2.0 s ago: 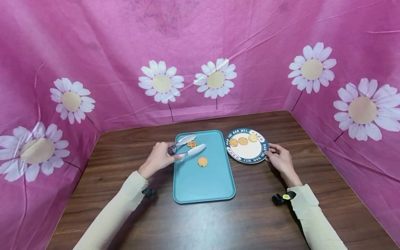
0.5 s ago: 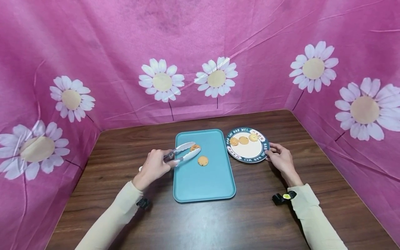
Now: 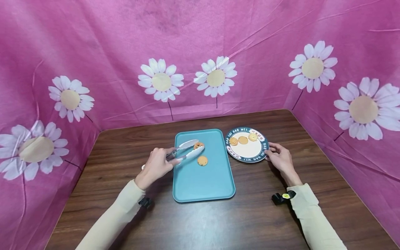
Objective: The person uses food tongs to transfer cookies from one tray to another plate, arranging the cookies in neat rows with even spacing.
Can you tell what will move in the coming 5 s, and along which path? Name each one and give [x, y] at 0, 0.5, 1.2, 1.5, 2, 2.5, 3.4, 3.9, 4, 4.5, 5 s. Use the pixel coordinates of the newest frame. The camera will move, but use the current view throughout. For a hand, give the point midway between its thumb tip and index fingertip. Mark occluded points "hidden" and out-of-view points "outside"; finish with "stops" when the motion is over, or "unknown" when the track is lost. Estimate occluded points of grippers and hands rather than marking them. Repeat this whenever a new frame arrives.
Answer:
metal tongs with white tips: [177, 154] [185, 151] [201, 146] [209, 147] [221, 146] [228, 149] [230, 150] [227, 149] [226, 149] [211, 149] [195, 156]
pretzel-shaped cookie: [199, 145] [206, 142] [224, 140] [232, 141] [243, 141] [248, 147] [249, 149] stops
left hand: [182, 155] [189, 152] [206, 148] [215, 148] [226, 148] [232, 152] [234, 154] [231, 152] [229, 151] [216, 151] [199, 158]

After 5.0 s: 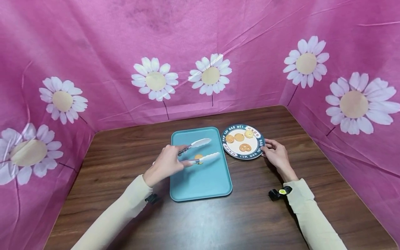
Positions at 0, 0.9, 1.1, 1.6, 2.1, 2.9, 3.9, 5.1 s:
metal tongs with white tips: [191, 154] [179, 166] [178, 166] [176, 168] [177, 167] [190, 159] [209, 151] [215, 148]
round golden cookie: [199, 159] [199, 159] [199, 159] [199, 159] [200, 158] [214, 151] [231, 147] [233, 149]
left hand: [195, 157] [182, 168] [182, 169] [181, 170] [182, 169] [195, 160] [215, 154] [219, 153]

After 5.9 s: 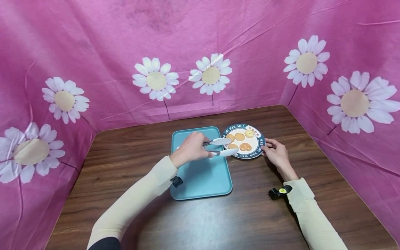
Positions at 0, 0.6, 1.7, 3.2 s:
metal tongs with white tips: [212, 148] [196, 144] [153, 146] [137, 153]
left hand: [216, 152] [201, 146] [156, 148] [140, 159]

